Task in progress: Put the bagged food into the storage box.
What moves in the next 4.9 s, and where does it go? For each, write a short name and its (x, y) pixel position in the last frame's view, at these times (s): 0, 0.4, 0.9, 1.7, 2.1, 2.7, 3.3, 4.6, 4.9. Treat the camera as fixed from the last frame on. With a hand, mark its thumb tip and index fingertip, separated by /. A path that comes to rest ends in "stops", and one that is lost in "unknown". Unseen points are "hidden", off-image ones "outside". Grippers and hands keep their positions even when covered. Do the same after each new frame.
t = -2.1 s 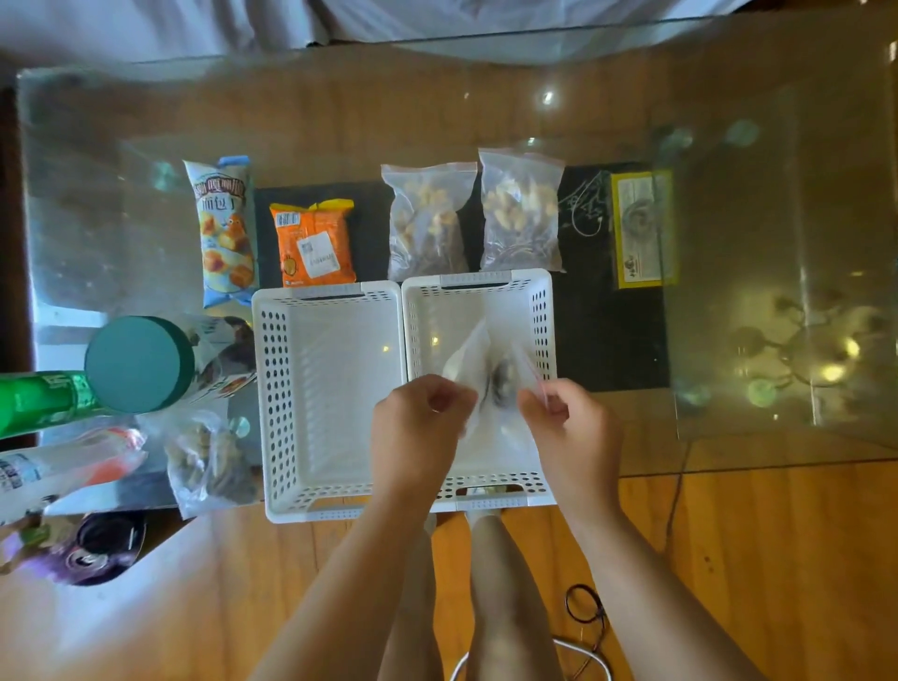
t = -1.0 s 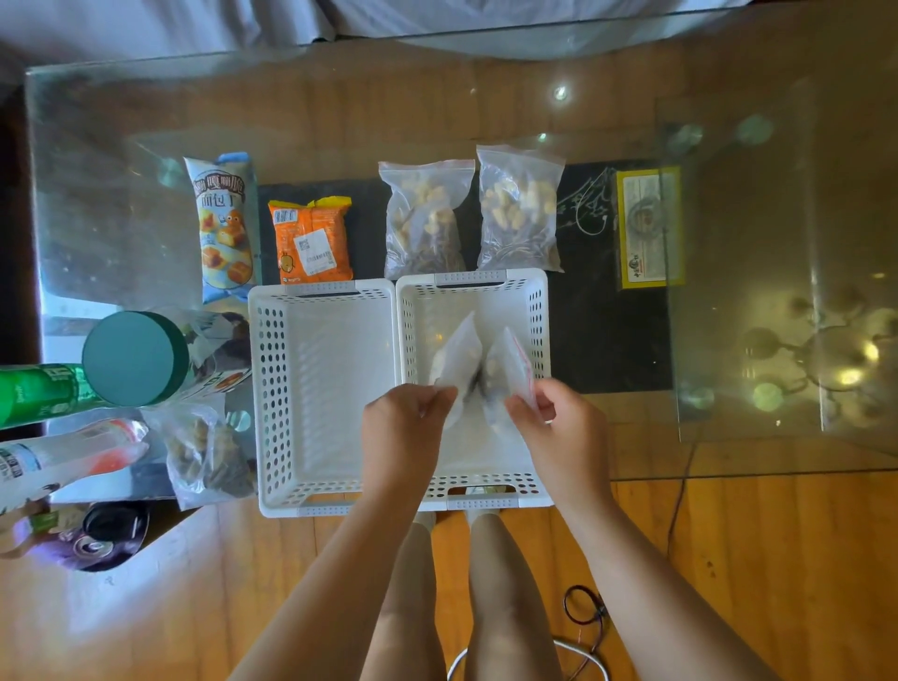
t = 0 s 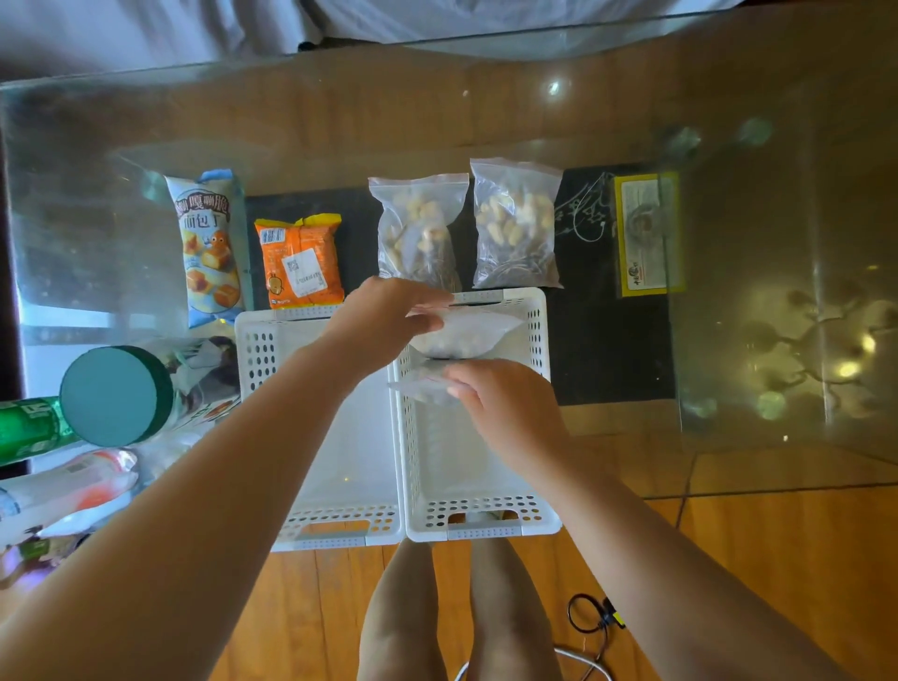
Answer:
clear zip bag of food: (466, 333) (459, 323) (447, 302) stops
clear zip bag of food: (432, 383) (426, 375) (446, 358) stops
clear zip bag of food: (515, 223) (515, 223) (515, 223) (515, 223) (515, 223) (513, 231) (551, 204) (566, 219) (612, 266)
left hand: (438, 314)/(452, 291) (427, 306)/(437, 299) (395, 281)/(405, 260) (407, 266)/(391, 229) (410, 179)/(416, 144) (405, 175)/(410, 179) (382, 224)/(388, 209) (383, 210)/(388, 197) (366, 254)/(384, 219)
right hand: (456, 370)/(446, 374) (447, 354)/(441, 358) (455, 428)/(406, 394) (440, 308)/(432, 257) (515, 180)/(520, 140) (519, 175)/(518, 172) (575, 205)/(575, 205) (595, 214)/(604, 232) (655, 266)/(665, 284)

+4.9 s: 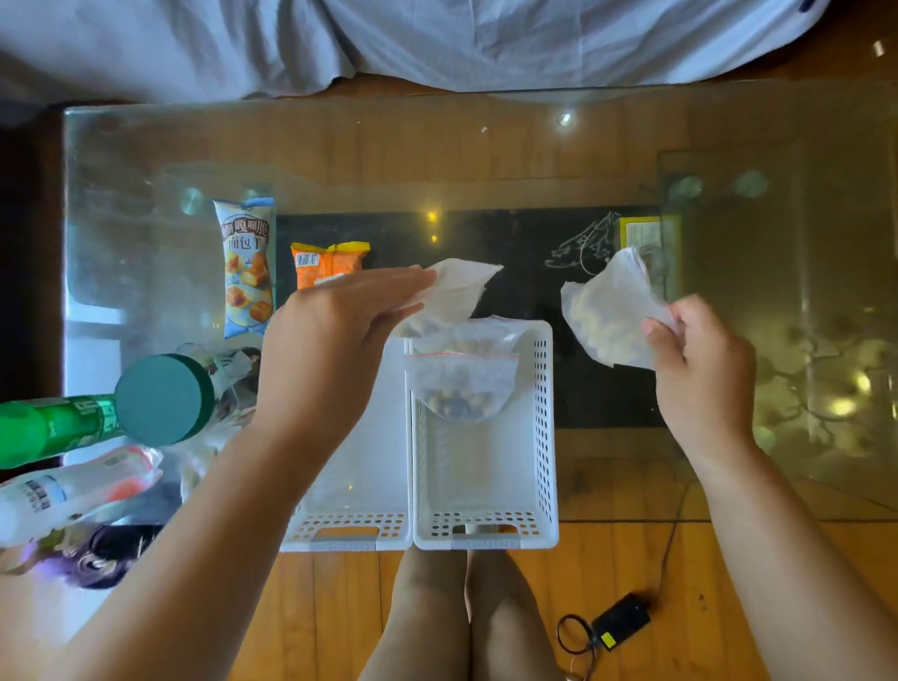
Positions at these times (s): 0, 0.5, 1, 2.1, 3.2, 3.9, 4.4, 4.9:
clear zip bag of food: (452, 293) (521, 520) (491, 509) (475, 489) stops
clear zip bag of food: (615, 312) (582, 468) (457, 477) (438, 430) stops
clear zip bag of food: (214, 478) (214, 478) (214, 478) (214, 478) (215, 481) (202, 519) (231, 583) (633, 546)
left hand: (409, 297)/(425, 268) (495, 533)/(512, 512) (473, 512)/(485, 500) (375, 465)/(384, 453) (178, 455)/(188, 411) (169, 495)/(183, 488) (198, 605)/(208, 578) (602, 513)/(626, 506)
right hand: (651, 316)/(660, 332) (621, 472)/(615, 473) (468, 467)/(474, 471) (446, 496)/(434, 435) (327, 537)/(342, 496) (314, 549)/(315, 506) (258, 575)/(271, 574) (621, 550)/(634, 525)

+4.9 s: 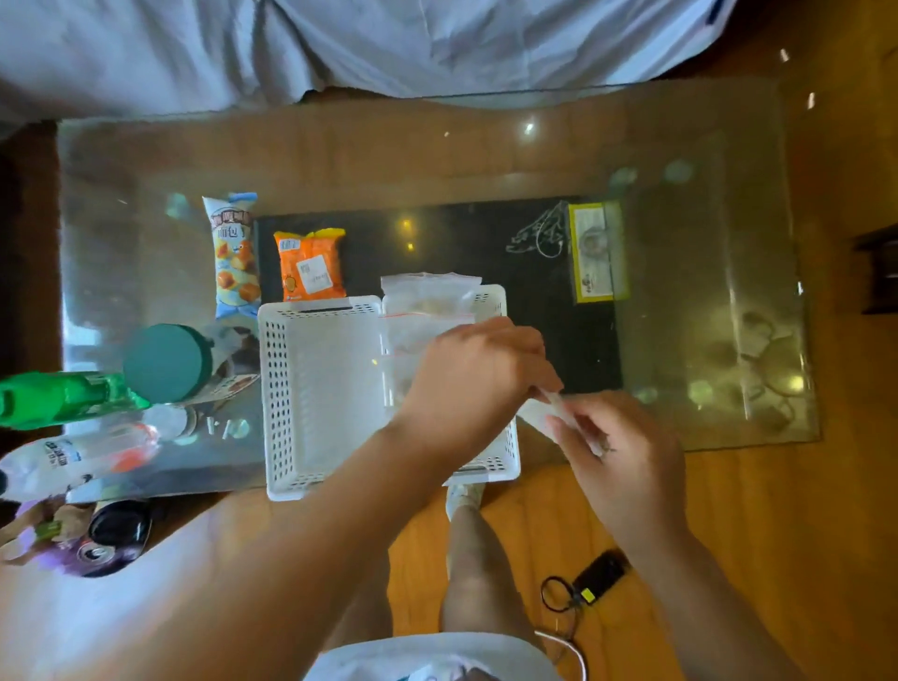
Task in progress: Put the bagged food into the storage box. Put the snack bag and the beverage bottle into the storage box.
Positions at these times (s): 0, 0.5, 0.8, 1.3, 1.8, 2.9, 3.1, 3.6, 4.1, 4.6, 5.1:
clear zip bag of food: (554, 417) (577, 386) (561, 393) (573, 378) (500, 381) (505, 387) (507, 388) (521, 383) stops
blue and white snack bag: (233, 256) (233, 256) (233, 256) (233, 256) (233, 256) (233, 256) (233, 256) (233, 256) (245, 254) (230, 192) (239, 266)
orange snack bag: (310, 265) (310, 265) (310, 265) (310, 265) (310, 265) (310, 265) (310, 265) (310, 265) (306, 268) (301, 236) (330, 288)
left hand: (530, 395)/(546, 386) (480, 395)/(488, 358) (470, 401)/(476, 366) (483, 412)/(491, 385) (468, 412)/(474, 380) (439, 394)/(443, 399) (434, 380)/(445, 373) (246, 248)/(246, 223) (250, 272)/(229, 266) (241, 224)/(221, 210) (253, 304)/(231, 284)
right hand: (543, 416)/(558, 408) (581, 382)/(583, 390) (569, 393)/(580, 393) (577, 386)/(588, 397) (503, 375)/(521, 393) (529, 384)/(534, 397) (535, 380)/(544, 369) (340, 257)/(339, 229) (294, 263)/(336, 246) (293, 235)/(331, 221) (319, 298)/(367, 271)

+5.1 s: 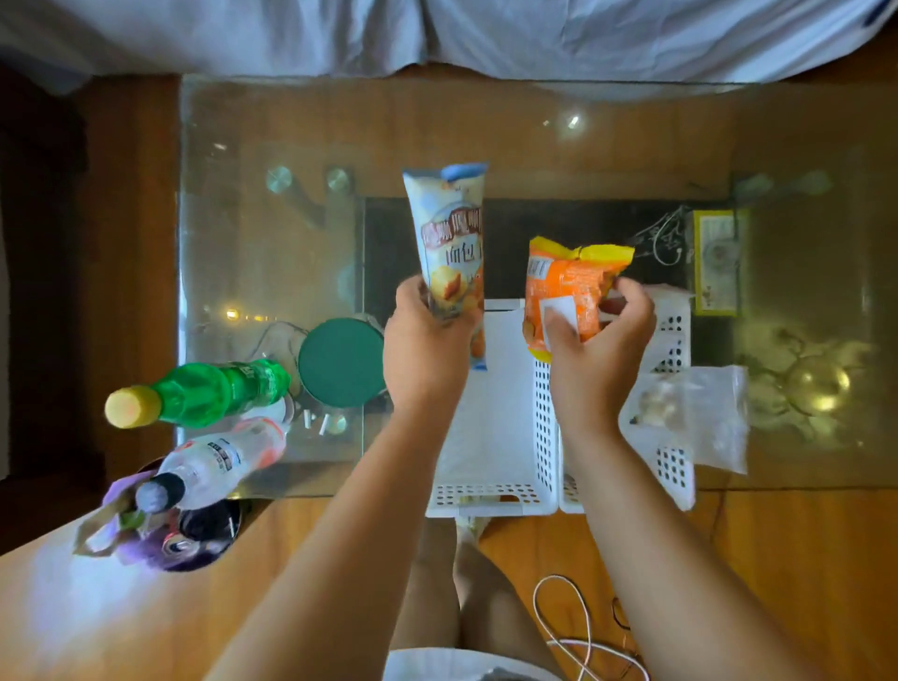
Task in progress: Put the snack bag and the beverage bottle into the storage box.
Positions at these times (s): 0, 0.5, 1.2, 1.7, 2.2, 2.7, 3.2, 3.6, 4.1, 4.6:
blue and white snack bag: (452, 260) (462, 395) (453, 387) (451, 384) (431, 414) stops
orange snack bag: (571, 295) (516, 416) (508, 412) stops
clear jar with green lid: (345, 362) (345, 362) (345, 362) (345, 362) (345, 362) (338, 364) (335, 411) (344, 452) (338, 446) (347, 454)
clear bottle with dark cap: (217, 462) (217, 462) (217, 462) (217, 462) (217, 462) (234, 456) (216, 465) (213, 467) (203, 468) (178, 467)
left hand: (472, 305)/(437, 280) (482, 430)/(446, 424) (462, 460)/(465, 396) (464, 454)/(460, 392) (307, 494)/(320, 448) (204, 502)/(195, 444) (191, 496)/(169, 448) (185, 491)/(189, 465) (184, 491)/(177, 474) (155, 484)/(148, 465)
right hand: (553, 305)/(610, 278) (507, 424)/(553, 391) (504, 454)/(502, 399) (494, 454)/(504, 393) (438, 423)/(435, 349) (342, 415)/(305, 328) (321, 465)/(307, 378) (324, 503)/(312, 420) (300, 497)/(307, 411) (154, 416)/(144, 371)

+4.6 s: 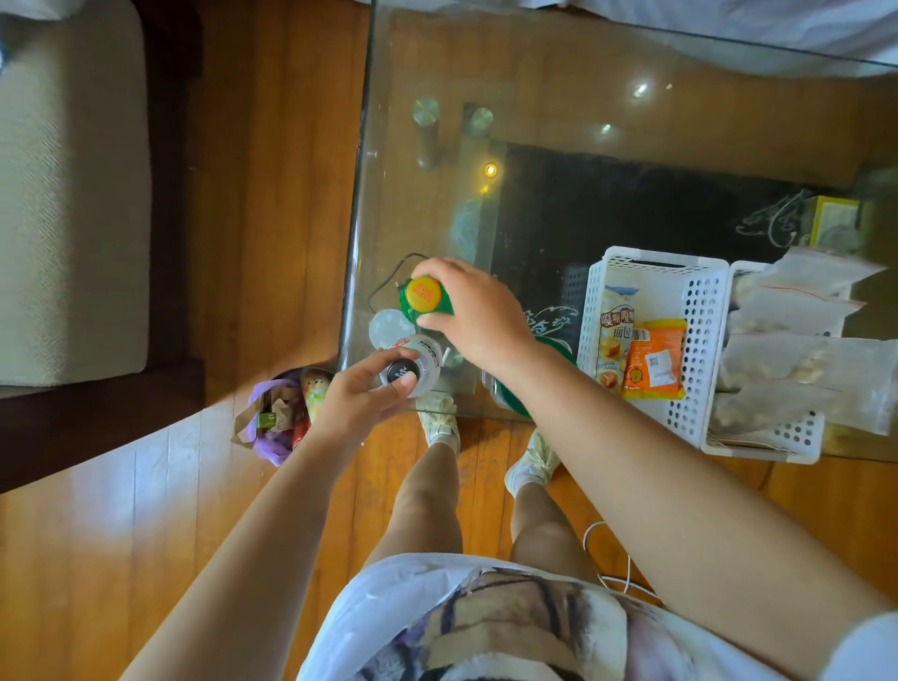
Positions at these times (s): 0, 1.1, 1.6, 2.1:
green bottle with yellow cap: (425, 299) (588, 304) stops
clear bottle with dark cap: (410, 366) (534, 303) (524, 303) (524, 303)
left hand: (412, 375)/(419, 357) (543, 295)/(548, 284) (526, 382)/(518, 349) (527, 381)/(490, 313)
right hand: (422, 316)/(414, 275) (589, 323)/(596, 289) (589, 324)/(596, 292) (588, 327)/(596, 297)

